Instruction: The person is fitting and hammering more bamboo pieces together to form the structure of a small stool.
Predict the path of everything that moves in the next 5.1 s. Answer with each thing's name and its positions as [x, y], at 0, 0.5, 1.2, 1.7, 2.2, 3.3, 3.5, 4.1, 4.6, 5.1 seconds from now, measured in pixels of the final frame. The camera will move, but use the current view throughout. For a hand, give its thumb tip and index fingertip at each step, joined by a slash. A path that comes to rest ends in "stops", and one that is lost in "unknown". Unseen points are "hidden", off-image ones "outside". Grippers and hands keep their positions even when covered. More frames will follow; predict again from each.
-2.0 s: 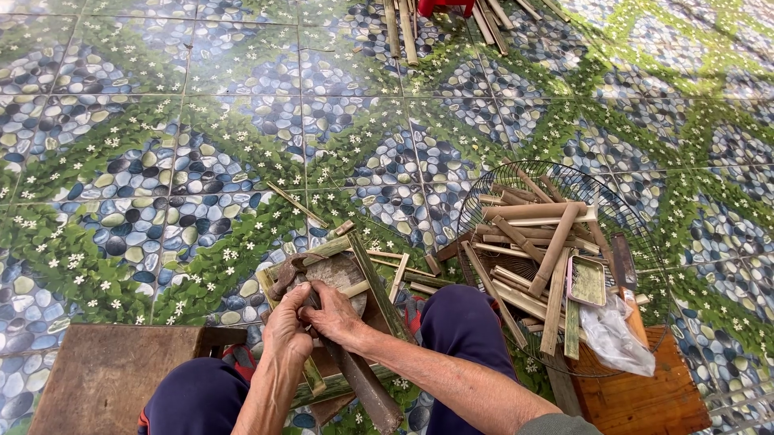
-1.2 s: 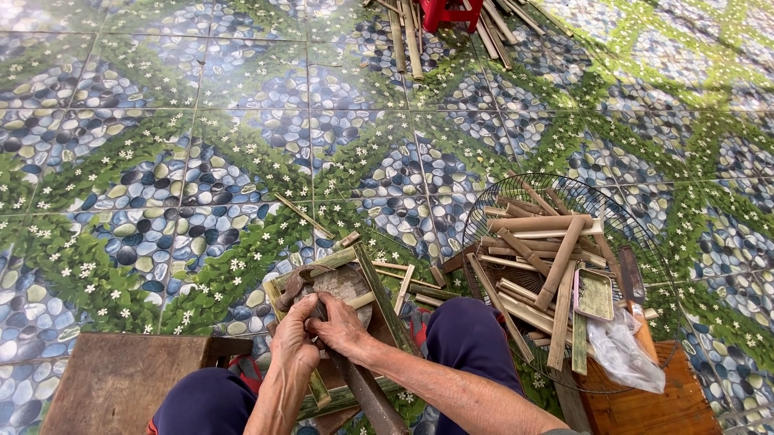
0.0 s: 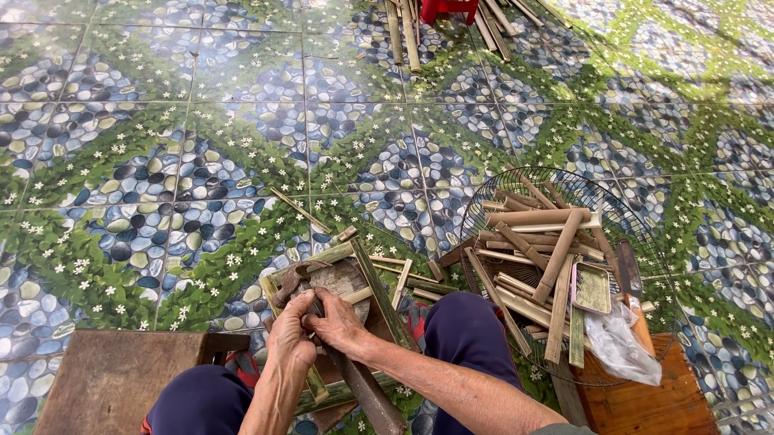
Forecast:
claw hammer with wooden handle: [342, 354] [342, 355] [341, 355] [341, 355] [342, 341] [362, 283] [362, 285] [359, 289] [352, 302] [346, 322]
left hand: [307, 294]/[304, 292] [309, 295]/[305, 292] [308, 294]/[305, 291] [308, 294]/[305, 292] [314, 286]/[310, 290] [282, 318]/[280, 318] [283, 319]/[280, 320] stops
right hand: [309, 319]/[306, 306] [307, 318]/[305, 308] [309, 319]/[305, 306] [309, 319]/[305, 305] [304, 306]/[302, 295] [334, 250]/[331, 236] [333, 255]/[332, 243] [329, 261]/[326, 249] [319, 276]/[318, 263] [315, 292]/[314, 272]

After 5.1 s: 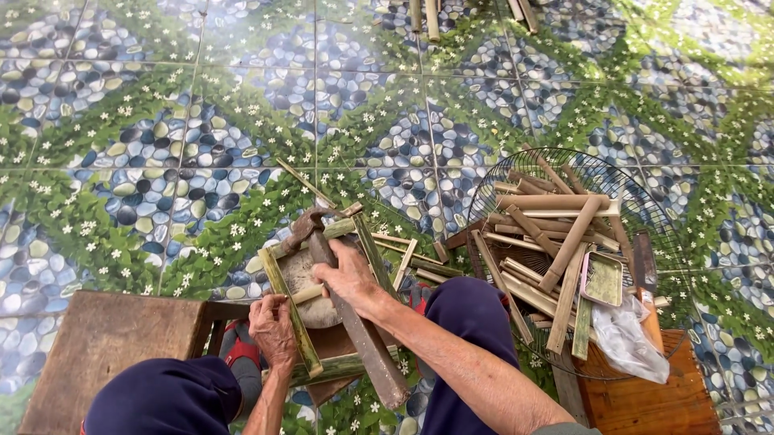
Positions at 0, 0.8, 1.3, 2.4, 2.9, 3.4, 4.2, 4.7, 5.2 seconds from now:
claw hammer with wooden handle: [346, 307] [341, 327] [352, 310] [348, 316] [354, 310] [356, 305] [360, 301] [366, 295] [368, 294]
small metal nail: hidden hidden hidden hidden [279, 295] [277, 295] [273, 296] [302, 309] [298, 309]
left hand: [286, 300]/[285, 302] [288, 299]/[288, 301] [291, 288]/[289, 290] [293, 290]/[292, 293] [280, 289]/[278, 291] [281, 296]/[280, 295] [282, 290]/[280, 288] [315, 305]/[313, 303] [306, 305]/[304, 303]
right hand: [314, 275]/[315, 253] [304, 297]/[299, 284] [315, 292]/[311, 275] [312, 304]/[306, 279] [320, 291]/[314, 272] [324, 290]/[318, 272] [327, 285]/[322, 271] [336, 277]/[336, 268] [337, 278]/[335, 265]

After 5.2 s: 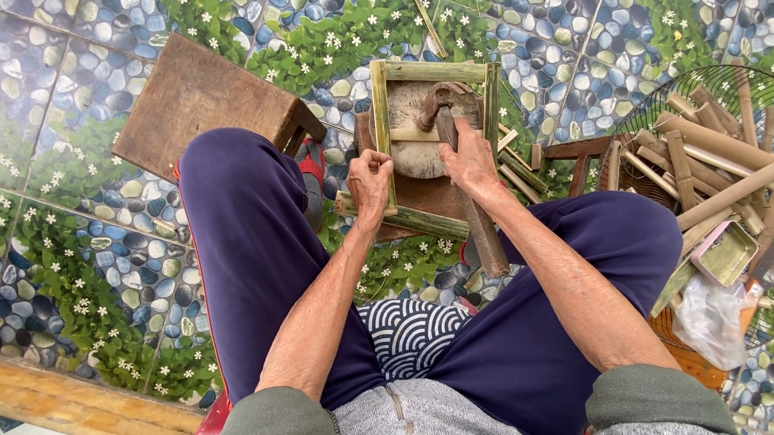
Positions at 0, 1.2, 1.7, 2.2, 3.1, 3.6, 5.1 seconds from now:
claw hammer with wooden handle: [464, 179] [465, 187] [479, 188] [607, 116] [598, 180] [599, 180] [616, 168]
pale flat bamboo slat: [429, 135] [429, 135] [429, 135] [429, 135] [429, 135] [429, 135] [438, 195]
small metal nail: [379, 164] hidden hidden [426, 113] hidden hidden hidden
left hand: [389, 164]/[387, 161] [387, 129]/[384, 132] [387, 131]/[383, 135] [424, 109]/[422, 113] [437, 69]/[434, 75] [406, 62]/[405, 66] [402, 63]/[405, 73]
right hand: [440, 148]/[441, 132] [442, 152]/[445, 132] [457, 137]/[451, 132] [652, 92]/[655, 96] [636, 151]/[661, 156] [612, 152]/[632, 132] [422, 210]/[424, 198]

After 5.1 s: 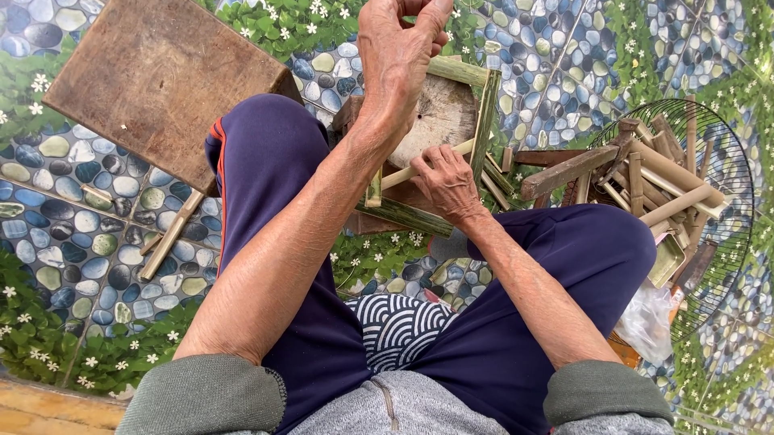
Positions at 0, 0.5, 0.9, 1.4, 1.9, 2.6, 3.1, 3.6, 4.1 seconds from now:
green bamboo stool frame: [429, 135] [429, 135] [429, 135] [433, 131] [441, 127] stops
pale flat bamboo slat: [427, 164] [429, 190] [434, 199] stops
small metal nail: hidden hidden hidden hidden hidden hidden hidden [478, 147] [494, 138]
left hand: outside/[444, 10] outside/[443, 8] [445, 7]/[444, 10] [405, 106]/[402, 101] [394, 138]/[393, 135] [392, 148]/[392, 148] [436, 125]/[437, 126] [474, 143]/[464, 146] [486, 135]/[481, 136]
right hand: [412, 177]/[417, 163] [419, 197]/[421, 190] [443, 167]/[457, 151] [467, 166]/[494, 140] [479, 161]/[503, 128] [470, 163]/[499, 121] [498, 151]/[514, 130] [481, 154]/[488, 137] [518, 126]/[509, 134]

